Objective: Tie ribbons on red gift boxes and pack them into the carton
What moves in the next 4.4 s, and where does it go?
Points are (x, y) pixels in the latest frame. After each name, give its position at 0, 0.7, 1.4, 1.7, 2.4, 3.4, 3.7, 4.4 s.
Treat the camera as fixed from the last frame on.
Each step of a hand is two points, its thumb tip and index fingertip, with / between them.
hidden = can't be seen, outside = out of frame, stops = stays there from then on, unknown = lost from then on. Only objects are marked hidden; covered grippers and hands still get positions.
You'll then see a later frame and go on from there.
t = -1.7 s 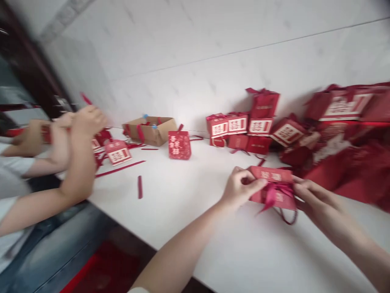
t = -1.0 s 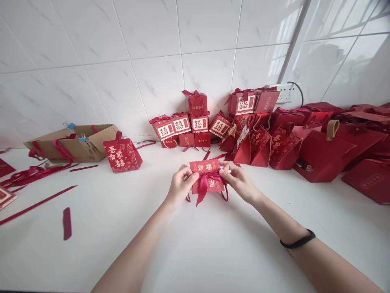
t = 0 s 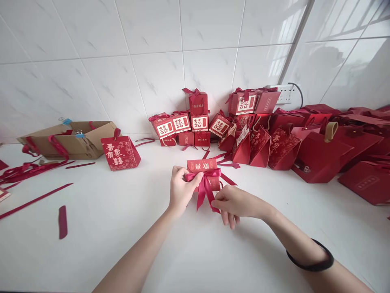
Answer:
left hand: (198, 173)/(187, 182) (196, 170)/(190, 181) (204, 176)/(194, 181) (204, 178)/(197, 178) (199, 173)/(193, 180) (207, 188)/(211, 193) (191, 170)/(188, 172) (203, 174)/(189, 158)
right hand: (215, 207)/(224, 215) (219, 168)/(226, 179) (220, 168)/(222, 178) (221, 167)/(224, 177) (221, 171)/(224, 169) (213, 190)/(216, 158) stops

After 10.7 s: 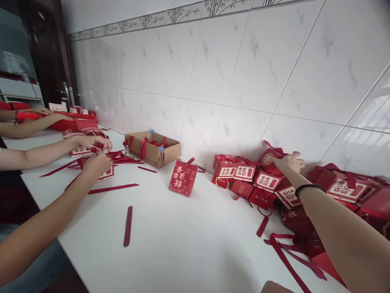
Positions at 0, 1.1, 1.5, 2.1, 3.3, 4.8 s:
red gift box with plain lid, round gold emblem and a ribbon bow: (272, 162) (298, 288) (304, 291) outside outside outside
left hand: (109, 150)/(106, 169) (309, 280)/(282, 244) outside/(289, 255) (322, 289)/(288, 259) outside/(293, 262) (298, 268)/(294, 285)
right hand: (270, 153)/(294, 152) outside/(333, 275) outside outside outside outside

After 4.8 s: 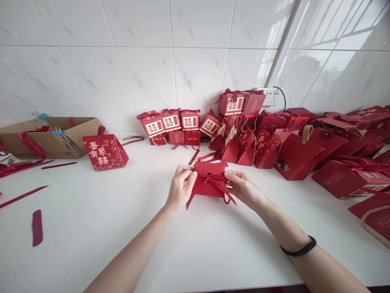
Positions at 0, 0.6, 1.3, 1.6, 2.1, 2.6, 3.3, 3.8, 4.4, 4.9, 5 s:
red gift box with plain lid, round gold emblem and a ribbon bow: (210, 181) (213, 181) (233, 165) (213, 195) (209, 183) (213, 179) (211, 181) (209, 187) (206, 182) (212, 180) (212, 180)
left hand: (195, 172)/(195, 183) (201, 179)/(200, 183) (197, 185)/(198, 193) (188, 172)/(194, 177) (187, 174)/(190, 175) (197, 177)/(192, 174) (207, 198)/(214, 202) (189, 179)/(192, 175) (173, 169)/(171, 167) (208, 190)/(206, 194) (212, 196)/(213, 198)
right hand: (225, 173)/(227, 182) (217, 200)/(220, 162) (248, 159)/(233, 162) (236, 181)/(217, 180) (211, 202)/(219, 168) (213, 194)/(222, 166) (212, 197)/(223, 167) (213, 207)/(224, 166) (213, 200)/(225, 164) (214, 198)/(231, 164) (213, 199)/(232, 166)

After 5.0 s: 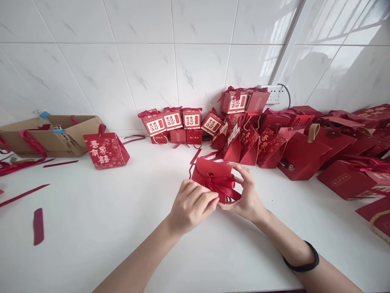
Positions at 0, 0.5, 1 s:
red gift box with plain lid, round gold emblem and a ribbon bow: (214, 180) (214, 181) (200, 198)
left hand: (214, 196)/(216, 198) (201, 191)/(206, 189) (153, 182)/(163, 177)
right hand: (216, 199)/(236, 166) (217, 200)/(237, 167) (211, 218)/(222, 172)

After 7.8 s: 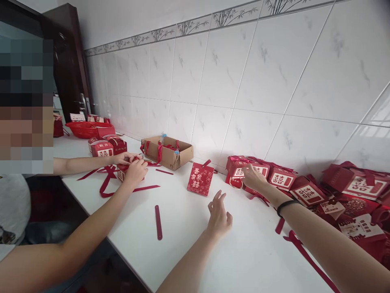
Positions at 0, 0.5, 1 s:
left hand: (225, 214)/(226, 195) (229, 217)/(235, 205) (231, 218)/(237, 207)
right hand: (247, 176)/(243, 171) (234, 165)/(242, 159) (234, 170)/(241, 160)

